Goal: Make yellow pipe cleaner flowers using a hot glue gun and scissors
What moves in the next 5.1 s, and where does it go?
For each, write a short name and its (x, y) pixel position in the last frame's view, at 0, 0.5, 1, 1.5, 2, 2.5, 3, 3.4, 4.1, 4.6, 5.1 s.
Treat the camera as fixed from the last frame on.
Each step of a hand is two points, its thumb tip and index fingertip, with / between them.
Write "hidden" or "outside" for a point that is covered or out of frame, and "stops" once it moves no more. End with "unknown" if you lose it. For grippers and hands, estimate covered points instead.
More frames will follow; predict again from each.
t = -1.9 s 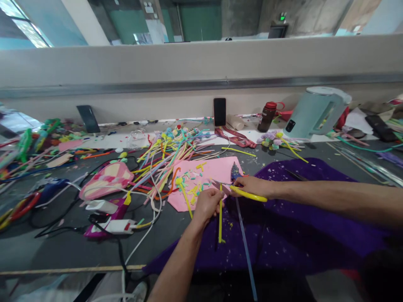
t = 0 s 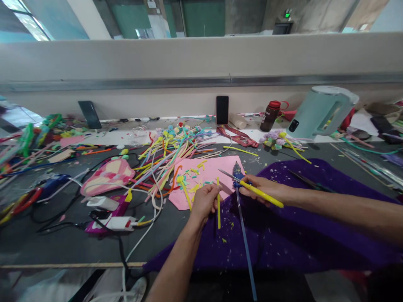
scissors with yellow and red handles: (247, 186) (241, 199) (241, 191) (249, 187) (241, 199) (242, 190) (246, 191) (241, 196) (248, 189) (240, 201) (245, 197)
short yellow pipe cleaner: (219, 205) (219, 206) (221, 199) (217, 195) (218, 197) (221, 193) (218, 189) (219, 192) (219, 184) (219, 186) (219, 189)
right hand: (240, 192)/(241, 191) (234, 206)/(237, 201) (234, 195)/(238, 195) (242, 193)/(243, 192) (234, 207)/(236, 202) (235, 194)/(239, 194) (238, 196)/(240, 195) (232, 201)/(234, 201) (239, 192)/(241, 195) (234, 209)/(234, 205) (239, 202)/(239, 201)

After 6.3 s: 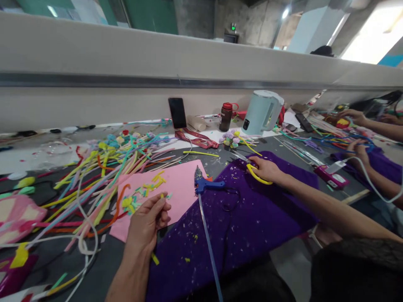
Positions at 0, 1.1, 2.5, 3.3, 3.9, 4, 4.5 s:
scissors with yellow and red handles: (252, 167) (244, 178) stops
short yellow pipe cleaner: (163, 195) (165, 196) (162, 198) (149, 198) (159, 201) (158, 205) (163, 203)
left hand: (168, 200)/(166, 195) (170, 200)/(168, 196) (165, 202)/(166, 196) (152, 201)/(155, 196) (159, 205)/(153, 189) (162, 206)/(156, 189) (163, 205)/(165, 208)
right hand: (249, 169)/(250, 161) (243, 183)/(243, 168) (209, 175)/(209, 175) (178, 189)/(176, 192) (158, 194)/(163, 201) (159, 201)/(164, 205) (161, 200)/(167, 202)

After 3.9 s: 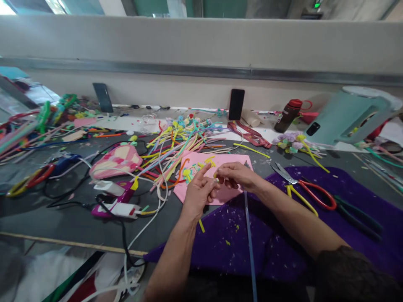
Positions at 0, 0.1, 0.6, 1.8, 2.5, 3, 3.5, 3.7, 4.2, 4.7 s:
short yellow pipe cleaner: (216, 177) (214, 180) (219, 180) (221, 181) (225, 173) (217, 184) (219, 178) (221, 173) (220, 174) (219, 176)
yellow pipe cleaner flower with stem: (200, 223) (200, 223) (200, 223) (191, 188) (221, 194) (218, 190) (216, 189) (219, 192) (221, 194) (220, 196)
left hand: (217, 180)/(210, 165) (219, 182)/(212, 166) (219, 181)/(219, 185) (191, 169)/(192, 173) (215, 172)/(214, 175) (212, 170)/(213, 174) (213, 170)/(212, 176) (216, 172)/(215, 176) (218, 174)/(219, 179) (219, 177)/(217, 181)
right hand: (218, 171)/(217, 179) (218, 177)/(218, 182) (219, 177)/(222, 181) (223, 179)/(227, 183) (226, 167)/(228, 171) (217, 185)/(219, 187) (224, 175)/(223, 175) (224, 170)/(223, 167) (221, 170)/(221, 171) (221, 175)/(222, 179)

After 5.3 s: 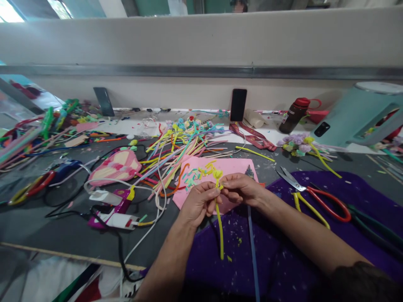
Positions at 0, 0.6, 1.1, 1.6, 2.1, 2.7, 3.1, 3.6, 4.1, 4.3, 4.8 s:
blue hot glue gun: (250, 175) (250, 175) (253, 184) (255, 185) (275, 170) (252, 186) (252, 187) (253, 188) (252, 197) stops
right hand: (224, 186)/(224, 191) (224, 188)/(224, 191) (253, 174)/(260, 176) (265, 192)/(261, 183) (279, 175)/(264, 172) (252, 198)/(255, 213) unknown

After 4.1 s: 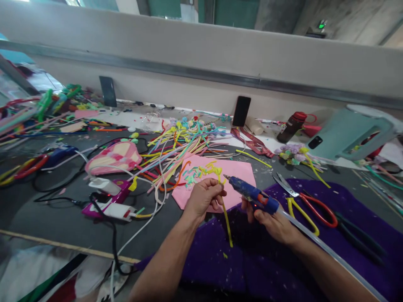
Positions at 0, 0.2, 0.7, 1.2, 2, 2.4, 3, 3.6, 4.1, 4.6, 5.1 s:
blue hot glue gun: (253, 195) (253, 194) (253, 194) (254, 194) (250, 194) (252, 194) (252, 194) (251, 195) (251, 194) (252, 197) (238, 176)
yellow pipe cleaner flower with stem: (225, 209) (225, 210) (225, 211) (225, 211) (225, 211) (225, 212) (224, 213) (223, 212) (223, 212) (222, 211) (211, 199)
left hand: (225, 186)/(222, 189) (226, 187)/(223, 191) (226, 188)/(223, 192) (228, 189)/(224, 193) (227, 188)/(224, 192) (228, 189)/(224, 193) (228, 190)/(224, 194) (227, 188)/(224, 193) (228, 189)/(224, 193) (226, 187)/(222, 191) (211, 178)/(209, 184)
right hand: (254, 210)/(248, 210) (252, 209)/(249, 211) (251, 208)/(255, 221) (251, 208)/(255, 223) (248, 209)/(255, 222) (250, 207)/(255, 221) (250, 207)/(256, 221) (249, 208)/(255, 221) (249, 208)/(255, 222) (250, 212)/(250, 217) (240, 182)/(245, 177)

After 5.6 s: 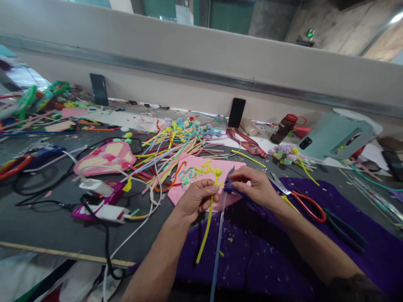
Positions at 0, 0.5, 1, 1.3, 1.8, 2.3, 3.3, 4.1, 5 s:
yellow pipe cleaner flower with stem: (209, 216) (211, 213) (202, 218) (200, 219) (199, 221) (199, 222) (198, 217) (198, 213) (215, 198)
left hand: (219, 188)/(214, 193) (219, 187)/(215, 190) (222, 190)/(220, 198) (225, 197)/(222, 205) (226, 199)/(222, 207) (225, 197)/(222, 206) (222, 192)/(221, 200) (220, 191)/(220, 199) (210, 179)/(214, 179)
right hand: (234, 185)/(230, 181) (222, 185)/(220, 186) (239, 175)/(236, 177) (237, 182)/(235, 184) (234, 186)/(233, 188) (234, 185)/(232, 189) (239, 171)/(231, 168) (233, 182)/(223, 180) (214, 186)/(213, 192)

